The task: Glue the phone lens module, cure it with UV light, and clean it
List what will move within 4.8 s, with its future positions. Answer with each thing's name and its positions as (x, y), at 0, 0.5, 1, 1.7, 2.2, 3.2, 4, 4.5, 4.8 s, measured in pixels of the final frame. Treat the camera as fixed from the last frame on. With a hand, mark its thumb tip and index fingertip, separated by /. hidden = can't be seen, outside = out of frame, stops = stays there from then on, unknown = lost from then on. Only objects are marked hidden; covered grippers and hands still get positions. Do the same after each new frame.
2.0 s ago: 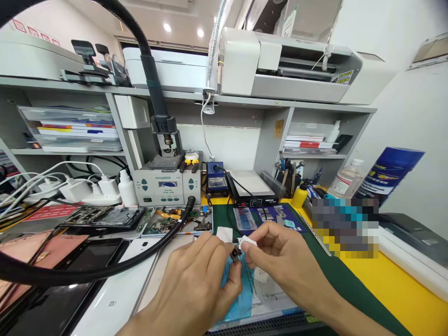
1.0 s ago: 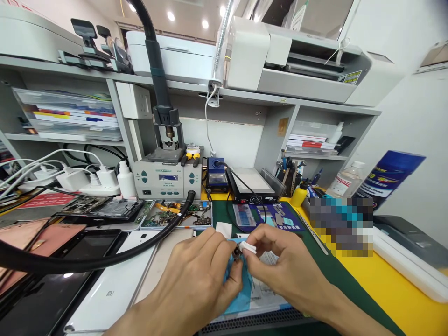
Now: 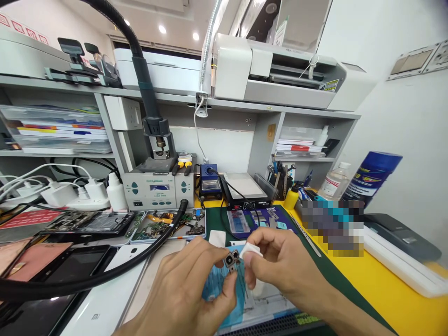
small phone camera lens module: (232, 260) (233, 262) (235, 261) (238, 254) (234, 256) (233, 250) stops
folded white cleaning wipe: (251, 250) (249, 249) (250, 251) (253, 248) (252, 259) (246, 248) (247, 249) (245, 255) (245, 256)
left hand: (224, 273)/(229, 260) (226, 271)/(232, 260) (227, 271)/(235, 255) (232, 263)/(242, 249) (235, 265)/(238, 248) (235, 263)/(237, 243) (223, 257)/(224, 255) (223, 259)/(229, 256) (223, 260)/(228, 257)
right hand: (237, 259)/(248, 262) (239, 250)/(248, 259) (240, 253)/(250, 260) (246, 249)/(256, 255) (244, 261)/(253, 270) (241, 253)/(240, 262) (237, 257)/(241, 260) (239, 257)/(239, 263) (240, 260)/(240, 264)

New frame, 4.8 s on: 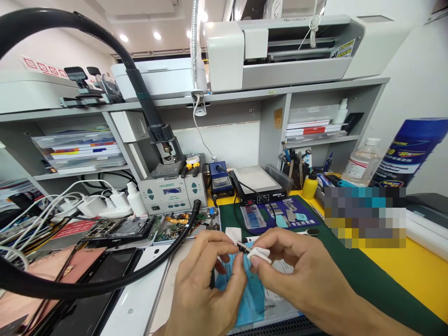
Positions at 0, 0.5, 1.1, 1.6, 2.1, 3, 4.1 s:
left hand: (236, 259)/(240, 256) (236, 259)/(240, 259) (235, 258)/(238, 259) (234, 258)/(237, 258) (231, 253)/(233, 258) (224, 247)/(228, 250) (234, 258)/(236, 263)
right hand: (255, 259)/(255, 262) (255, 260)/(254, 265) (255, 259)/(254, 264) (257, 260)/(255, 264) (256, 264)/(251, 265) (266, 260)/(259, 253) (243, 272)/(244, 282)

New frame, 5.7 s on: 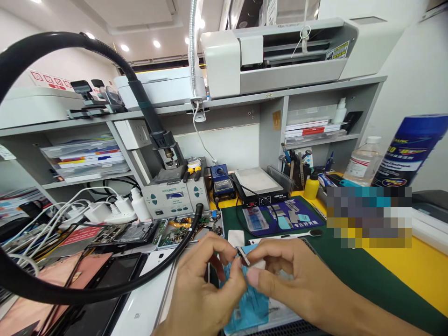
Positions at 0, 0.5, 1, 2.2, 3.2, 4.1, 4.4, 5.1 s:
small phone camera lens module: (242, 257) (247, 266) (248, 268) (250, 277) (251, 276) (251, 272) (248, 263) (248, 261)
folded white cleaning wipe: (258, 266) (256, 254) (258, 258) hidden hidden hidden (256, 258) (256, 260)
left hand: (233, 259)/(235, 264) (236, 265)/(238, 269) (237, 270)/(239, 270) (236, 281)/(243, 285) (238, 280)/(243, 282) (240, 277)/(243, 281) (245, 269)/(244, 272) (244, 269)/(242, 270)
right hand: (247, 283)/(244, 275) (252, 283)/(241, 262) (252, 285)/(242, 263) (251, 277)/(249, 284) (248, 271)/(249, 285) (248, 268)/(251, 282) (248, 267)/(245, 264) (248, 273)/(245, 263)

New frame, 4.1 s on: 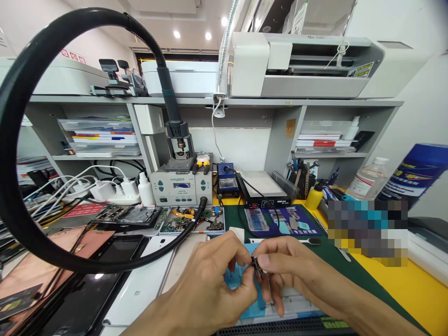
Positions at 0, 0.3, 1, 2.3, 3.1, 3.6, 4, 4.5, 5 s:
small phone camera lens module: (257, 266) (254, 257) (253, 256) (252, 258) (254, 258) (254, 259) (254, 260) (253, 263) (251, 263)
left hand: (245, 269)/(248, 273) (250, 262)/(248, 266) (249, 263)/(246, 264) (249, 259)/(245, 260) (260, 257)/(246, 266) (266, 257)/(248, 263) (261, 256)/(247, 266) (254, 255)/(247, 268) (252, 261)/(246, 268)
right hand: (257, 261)/(255, 275) (256, 260)/(250, 258) (255, 265)/(249, 257) (260, 272)/(250, 252) (260, 278)/(250, 253) (262, 278)/(252, 252) (263, 279)/(254, 252) (264, 275)/(254, 252) (263, 274)/(253, 252)

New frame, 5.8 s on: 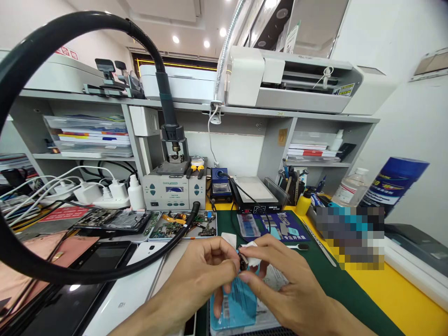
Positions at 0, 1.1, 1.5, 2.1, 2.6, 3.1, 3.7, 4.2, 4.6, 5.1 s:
left hand: (241, 268)/(237, 270) (243, 274)/(233, 274) (245, 270)/(236, 274) (240, 273)/(234, 274) (238, 272)/(235, 275) (236, 278)/(236, 276) (238, 270)/(234, 276) (244, 264)/(237, 271) (243, 266)/(237, 272) (246, 270)/(237, 272)
right hand: (248, 273)/(241, 255) (246, 277)/(242, 262) (247, 276)/(242, 263) (247, 278)/(244, 263) (246, 276)/(244, 260) (247, 277)/(241, 255) (242, 277)/(242, 257) (246, 277)/(244, 264) (246, 275)/(247, 265) (247, 271)/(245, 261)

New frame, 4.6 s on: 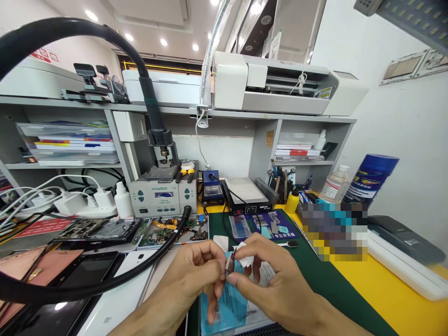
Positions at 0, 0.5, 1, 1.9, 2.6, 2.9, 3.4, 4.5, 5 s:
left hand: (230, 268)/(225, 274) (234, 271)/(225, 274) (225, 266)/(219, 267) (229, 268)/(227, 277) (230, 268)/(227, 278) (228, 269)/(226, 278) (227, 268)/(225, 278) (225, 269)/(228, 272) (223, 275)/(225, 276)

